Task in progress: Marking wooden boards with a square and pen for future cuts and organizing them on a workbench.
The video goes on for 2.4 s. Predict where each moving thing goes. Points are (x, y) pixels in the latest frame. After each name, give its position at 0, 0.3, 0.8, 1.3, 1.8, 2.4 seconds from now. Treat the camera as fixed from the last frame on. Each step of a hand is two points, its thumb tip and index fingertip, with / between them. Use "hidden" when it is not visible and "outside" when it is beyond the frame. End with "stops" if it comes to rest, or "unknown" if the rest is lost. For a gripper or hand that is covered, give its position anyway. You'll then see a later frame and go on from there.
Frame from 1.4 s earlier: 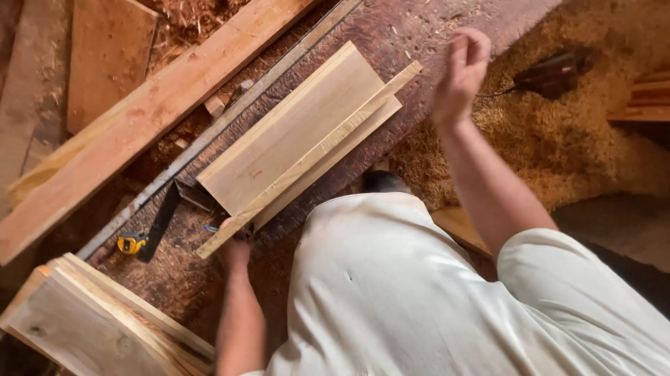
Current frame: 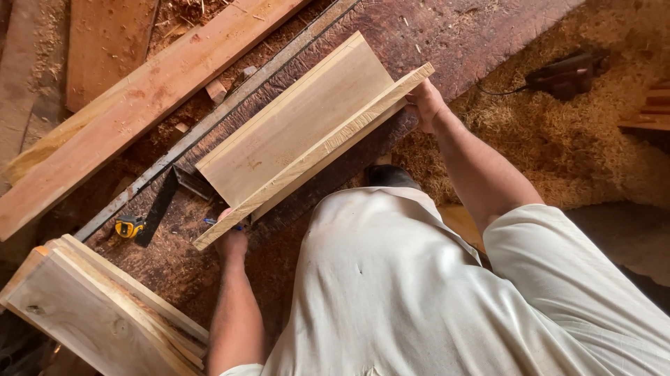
long pale wooden board: (316, 156) (338, 141) (348, 130) stops
blue pen: (218, 223) (218, 237) (218, 262) (232, 244) (235, 241) (240, 237)
left hand: (244, 225)/(236, 211) (239, 220)/(232, 207) (213, 255)/(229, 252) (234, 232)/(230, 231) (237, 231)/(234, 227) (242, 232)/(238, 227)
right hand: (412, 68)/(404, 75) (404, 83)/(402, 82) (410, 112)/(408, 122) (385, 163)/(388, 156) (383, 167)/(385, 158) (419, 159)/(396, 161)

